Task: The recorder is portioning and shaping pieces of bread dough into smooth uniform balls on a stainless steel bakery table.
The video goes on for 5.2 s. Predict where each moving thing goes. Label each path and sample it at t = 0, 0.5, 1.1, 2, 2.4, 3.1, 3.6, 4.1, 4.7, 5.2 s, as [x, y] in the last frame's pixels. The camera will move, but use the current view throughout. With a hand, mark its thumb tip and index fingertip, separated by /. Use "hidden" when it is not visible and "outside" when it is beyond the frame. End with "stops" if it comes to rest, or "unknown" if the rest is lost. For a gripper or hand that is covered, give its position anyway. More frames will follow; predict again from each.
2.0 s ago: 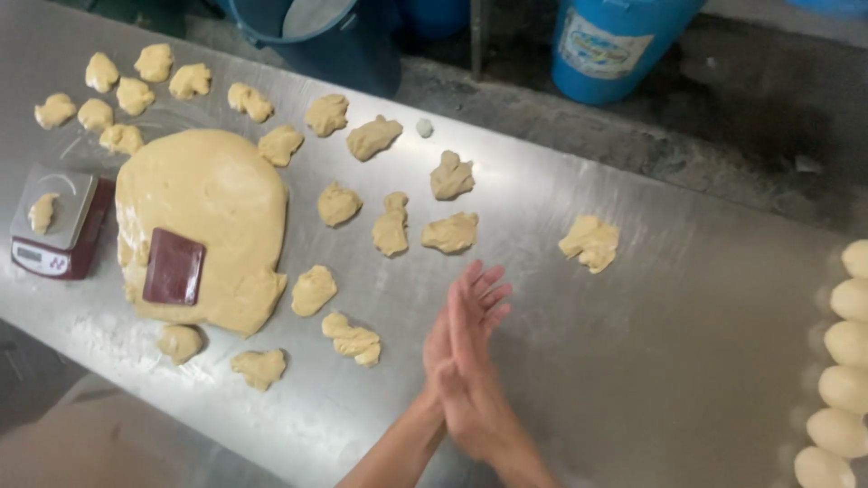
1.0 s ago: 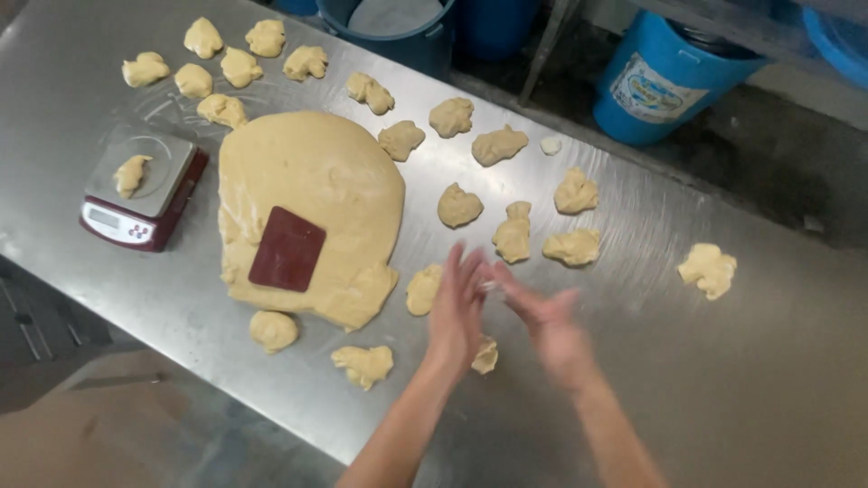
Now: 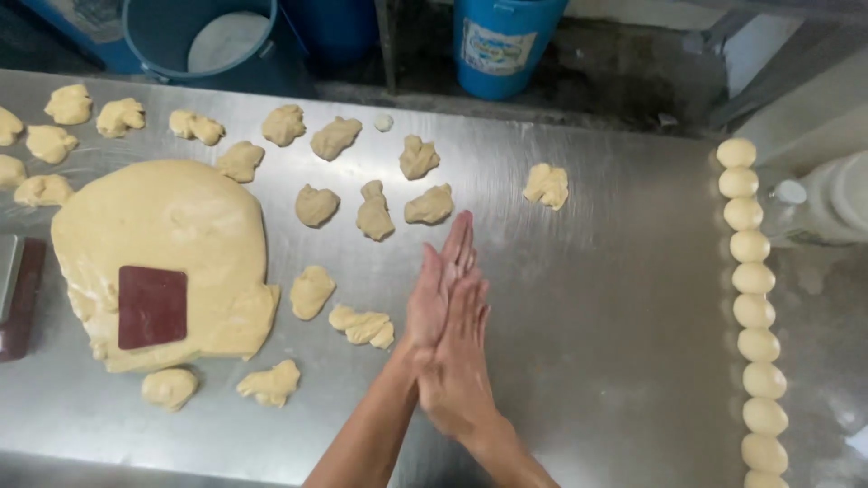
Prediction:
piece of yellow dough: [547, 186] [547, 186] [578, 250] [590, 343] [581, 315] [587, 332] [586, 350] [586, 367] stops
piece of yellow dough: [430, 205] [430, 205] [455, 258] [464, 317] [470, 315] [479, 311] [479, 329] [478, 348] [483, 351] [487, 354]
left hand: [428, 244]/[469, 214] [502, 263]/[511, 235] [456, 248]/[457, 239] [479, 336]/[485, 302] [499, 312]/[489, 284] [498, 320]/[495, 296] [515, 348]/[518, 323] [486, 369]/[494, 352] [535, 325]/[538, 301] [495, 366]/[500, 340]
right hand: [435, 315]/[478, 264] [525, 247]/[532, 209] [578, 234]/[576, 228] [547, 346]/[557, 340] [563, 318]/[582, 304] [574, 314]/[593, 305] [548, 332]/[556, 330] [577, 356]/[587, 345] [544, 328]/[558, 317] [571, 372]/[584, 355]

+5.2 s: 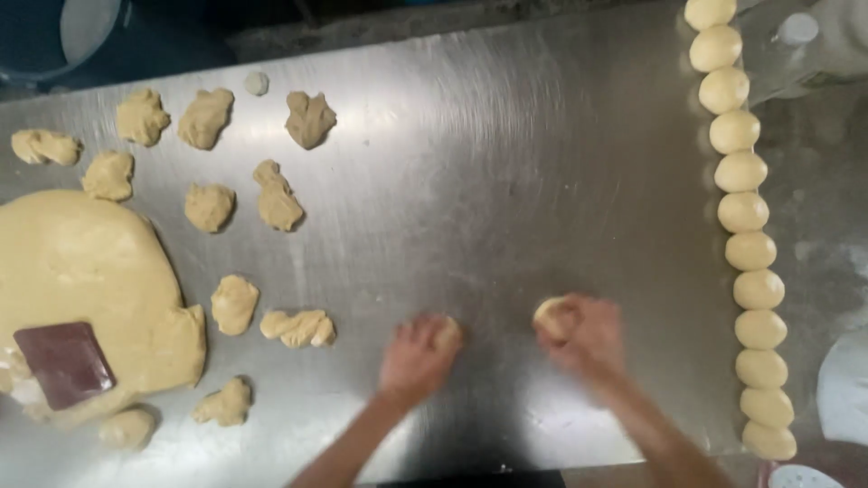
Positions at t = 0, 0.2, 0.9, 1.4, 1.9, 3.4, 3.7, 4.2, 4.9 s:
piece of yellow dough: [555, 317] [551, 310] [539, 284] [542, 307] [558, 293] [684, 1] [675, 8] stops
piece of yellow dough: [445, 333] [447, 331] [455, 320] [460, 313] [450, 303] [643, 19] [637, 28] [627, 17] [627, 17]
piece of yellow dough: [298, 328] [298, 328] [298, 328] [298, 328] [298, 328] [298, 328] [298, 328] [298, 328] [345, 358]
left hand: [455, 345]/[456, 315] [489, 297]/[484, 275] [492, 300]/[490, 281] [477, 331]/[482, 313] [471, 335]/[441, 283] [647, 41]/[637, 7] [624, 62]/[636, 7] outside [287, 351]/[295, 339]
right hand: [542, 332]/[556, 309] [514, 283]/[526, 274] [518, 278]/[530, 267] [532, 311]/[535, 296] [543, 317]/[557, 273] [659, 40]/outside [660, 58]/outside [712, 44]/outside [283, 365]/[271, 324]

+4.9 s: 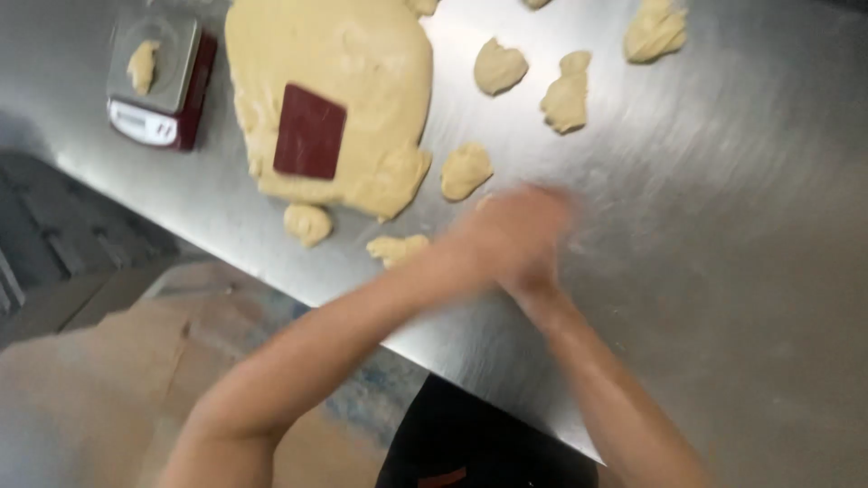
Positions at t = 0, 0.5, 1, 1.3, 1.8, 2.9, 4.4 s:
piece of yellow dough: [563, 272] [617, 324] [688, 356] [669, 356] [774, 287] [734, 330] [743, 328]
piece of yellow dough: [465, 171] [543, 227] [556, 276] [574, 300] [609, 206] [604, 243] [604, 250]
left hand: [550, 235]/[547, 228] [532, 255]/[546, 224] [570, 292]/[578, 279] [569, 332]/[616, 297] [589, 263]/[594, 230] [621, 246]/[622, 217] [617, 263]/[619, 227]
right hand: [480, 245]/[493, 202] [616, 339]/[646, 322] [679, 353]/[706, 349] [652, 359]/[675, 359] [728, 320]/[771, 307] [755, 312]/[774, 320] [744, 318]/[765, 311]

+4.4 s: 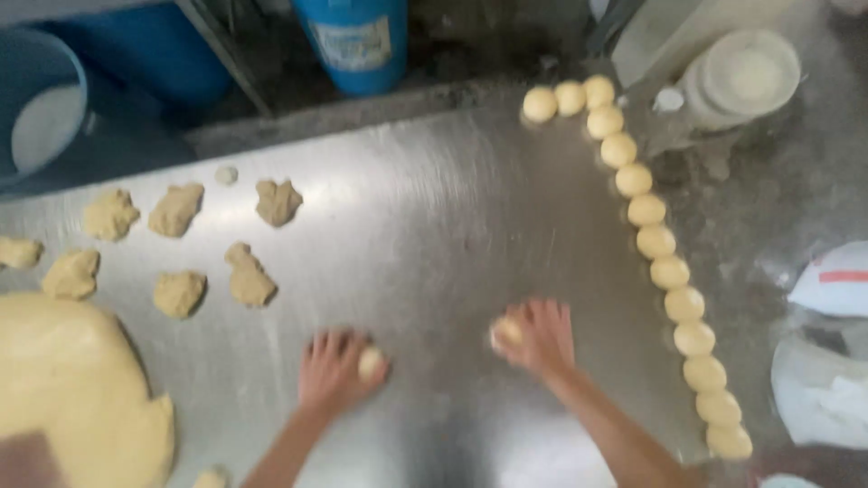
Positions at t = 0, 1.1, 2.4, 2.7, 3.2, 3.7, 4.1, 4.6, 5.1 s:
piece of yellow dough: [507, 332] [500, 350] [586, 163] [582, 126] [575, 123] [580, 128] stops
piece of yellow dough: [369, 362] [391, 372] [481, 238] [549, 131] [550, 123] [552, 133] stops
piece of yellow dough: [179, 293] [179, 293] [179, 293] [179, 293] [179, 293] [179, 293] [192, 284] [253, 377] [358, 406]
piece of yellow dough: [250, 277] [250, 277] [250, 277] [250, 277] [250, 277] [250, 277] [250, 277] [330, 335] [444, 398]
left hand: [383, 366]/[369, 335] [401, 399]/[405, 375] [476, 249]/[483, 222] [560, 154]/[559, 122] [557, 151]/[557, 100] [366, 301]/[329, 274] [197, 279]/[162, 272] [230, 349]/[235, 350] [357, 415]/[351, 381]
right hand: [495, 331]/[506, 313] [488, 364]/[494, 350] [577, 173]/[585, 144] [573, 133]/[584, 104] [569, 143]/[577, 103] [535, 148]/[555, 118] [298, 243]/[288, 213] [298, 338]/[313, 327] [431, 410]/[442, 392]

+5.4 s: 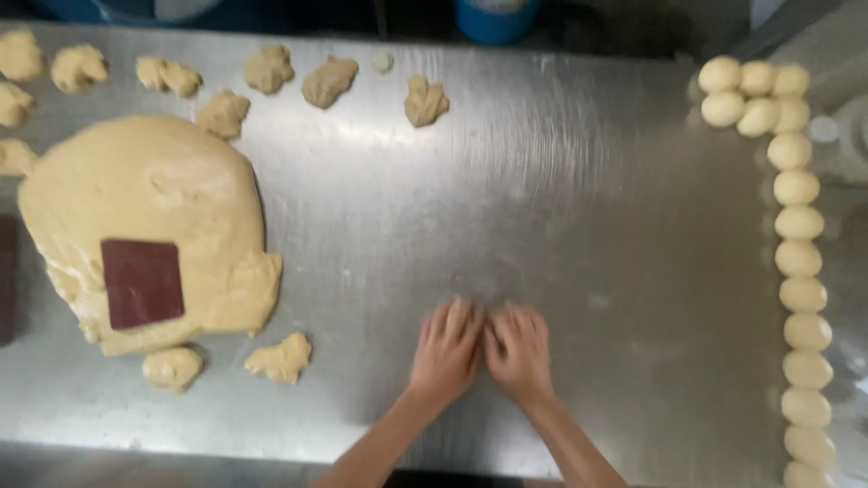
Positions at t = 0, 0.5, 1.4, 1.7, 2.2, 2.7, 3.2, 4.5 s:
piece of yellow dough: [434, 316] [431, 309] [454, 292] [462, 286] [481, 293] [501, 301] [479, 291] hidden
piece of yellow dough: [537, 335] [560, 323] [556, 285] [583, 305] [577, 309] [571, 312] [604, 309] [588, 305]
left hand: [471, 315]/[462, 282] [440, 322]/[442, 294] [497, 276]/[488, 256] [471, 308]/[469, 282] [505, 275]/[493, 251] [509, 317]/[515, 288] [486, 294]/[480, 267] [515, 302]/[515, 277]
right hand: [510, 307]/[527, 291] [548, 327]/[563, 318] [531, 273]/[555, 261] [560, 319]/[572, 299] [544, 283]/[566, 273] [553, 312]/[563, 293] [592, 302]/[613, 284] [572, 294]/[584, 280]

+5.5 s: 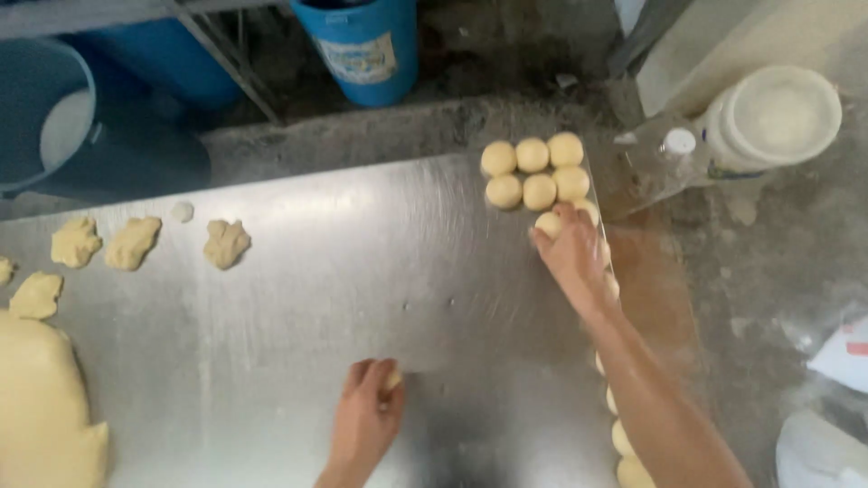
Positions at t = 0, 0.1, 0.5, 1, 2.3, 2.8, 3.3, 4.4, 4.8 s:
piece of yellow dough: [392, 381] [429, 333] [510, 213] [512, 209] [508, 220] stops
piece of yellow dough: outside outside outside outside outside outside outside [241, 436] [255, 419]
piece of yellow dough: outside outside outside outside outside outside outside [416, 415] [417, 404]
left hand: [396, 383]/[391, 356] [435, 335]/[432, 315] [520, 236]/[509, 185] [517, 210]/[493, 183] [253, 411]/[223, 398] outside outside [257, 434]/[259, 406] [288, 449]/[286, 424]
right hand: [534, 226]/[558, 198] [530, 218]/[550, 195] [539, 219]/[560, 184] [539, 219]/[560, 203] [487, 239]/[505, 244] [140, 374]/[143, 347] outside [396, 403]/[415, 389] [394, 426]/[415, 407]

